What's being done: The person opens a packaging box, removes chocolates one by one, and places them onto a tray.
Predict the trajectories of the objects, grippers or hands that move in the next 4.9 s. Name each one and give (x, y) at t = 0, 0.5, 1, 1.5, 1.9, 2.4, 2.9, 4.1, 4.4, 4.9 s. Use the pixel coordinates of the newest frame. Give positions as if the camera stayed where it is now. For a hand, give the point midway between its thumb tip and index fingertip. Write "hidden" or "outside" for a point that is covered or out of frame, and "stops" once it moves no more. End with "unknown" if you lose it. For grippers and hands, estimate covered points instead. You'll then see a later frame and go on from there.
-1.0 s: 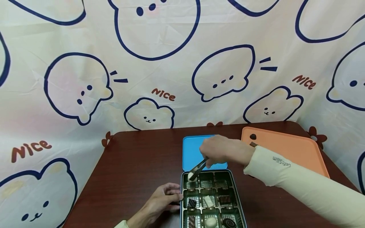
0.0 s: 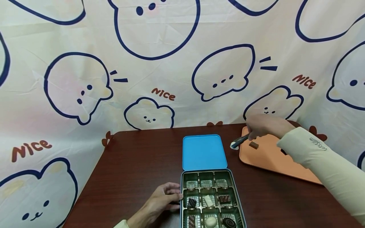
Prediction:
black tongs: (240, 141) (255, 144) (258, 146) (258, 146) (244, 142) (225, 163) (227, 182) (230, 190) (229, 189) (230, 184)
round white chocolate: (234, 146) (250, 149) (252, 152) stops
right hand: (247, 140) (261, 142) (263, 144) (263, 144) (252, 144) (231, 164) (234, 179) (234, 185) (233, 184) (235, 180)

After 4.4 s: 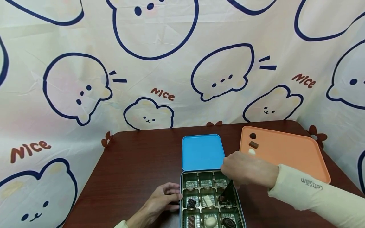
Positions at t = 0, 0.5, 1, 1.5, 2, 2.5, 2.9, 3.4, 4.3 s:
black tongs: (229, 189) (229, 184) (233, 166) (249, 143) (269, 134) (277, 134) (278, 135) (262, 144) (221, 165)
striped brown rectangular chocolate: (224, 199) (223, 193) (225, 175) (242, 151) (261, 139) (270, 138) stops
right hand: (232, 184) (234, 180) (239, 165) (256, 142) (276, 134) (285, 134) (286, 137) unknown

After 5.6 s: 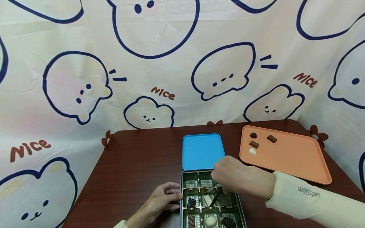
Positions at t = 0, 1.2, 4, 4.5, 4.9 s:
black tongs: (214, 193) (215, 186) (266, 138) (224, 157) (207, 177)
white rectangular chocolate: (208, 200) (209, 192) (273, 148) stops
right hand: (223, 187) (224, 179) (274, 138) (230, 158) (211, 171)

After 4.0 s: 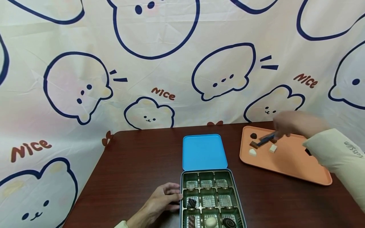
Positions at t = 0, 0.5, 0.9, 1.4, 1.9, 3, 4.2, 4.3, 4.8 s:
black tongs: (266, 139) (224, 158) (207, 177) (198, 188) (197, 193) (196, 190) (230, 148) (234, 147) (257, 144)
dark square chocolate: (192, 203) (192, 203) (192, 203) (192, 203) (192, 203) (191, 201) (222, 155) (227, 153) (249, 151)
right hand: (274, 139) (230, 159) (211, 172) (205, 183) (203, 189) (204, 185) (237, 146) (242, 145) (265, 142)

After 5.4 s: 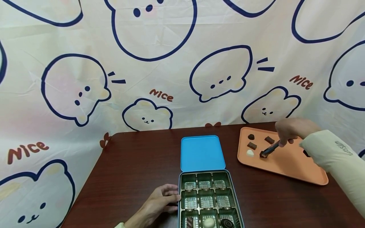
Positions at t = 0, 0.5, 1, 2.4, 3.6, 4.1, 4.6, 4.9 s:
black tongs: (271, 148) (274, 150) (273, 147) (228, 177) (233, 205) (232, 208) (230, 211) (230, 211)
right hand: (278, 146) (280, 148) (279, 145) (236, 177) (240, 202) (239, 205) stops

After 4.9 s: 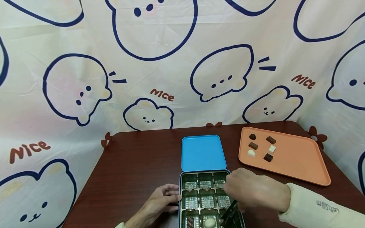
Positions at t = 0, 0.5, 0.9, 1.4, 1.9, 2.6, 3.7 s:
black tongs: (230, 211) (230, 208) (233, 210) (232, 211) (232, 209) (235, 197) (260, 152)
dark oval swirl chocolate: (228, 223) (227, 222) (228, 223) (227, 223) (227, 222) (228, 212) (249, 162)
right hand: (237, 206) (237, 202) (239, 207) (239, 206) (240, 203) (244, 195) (268, 152)

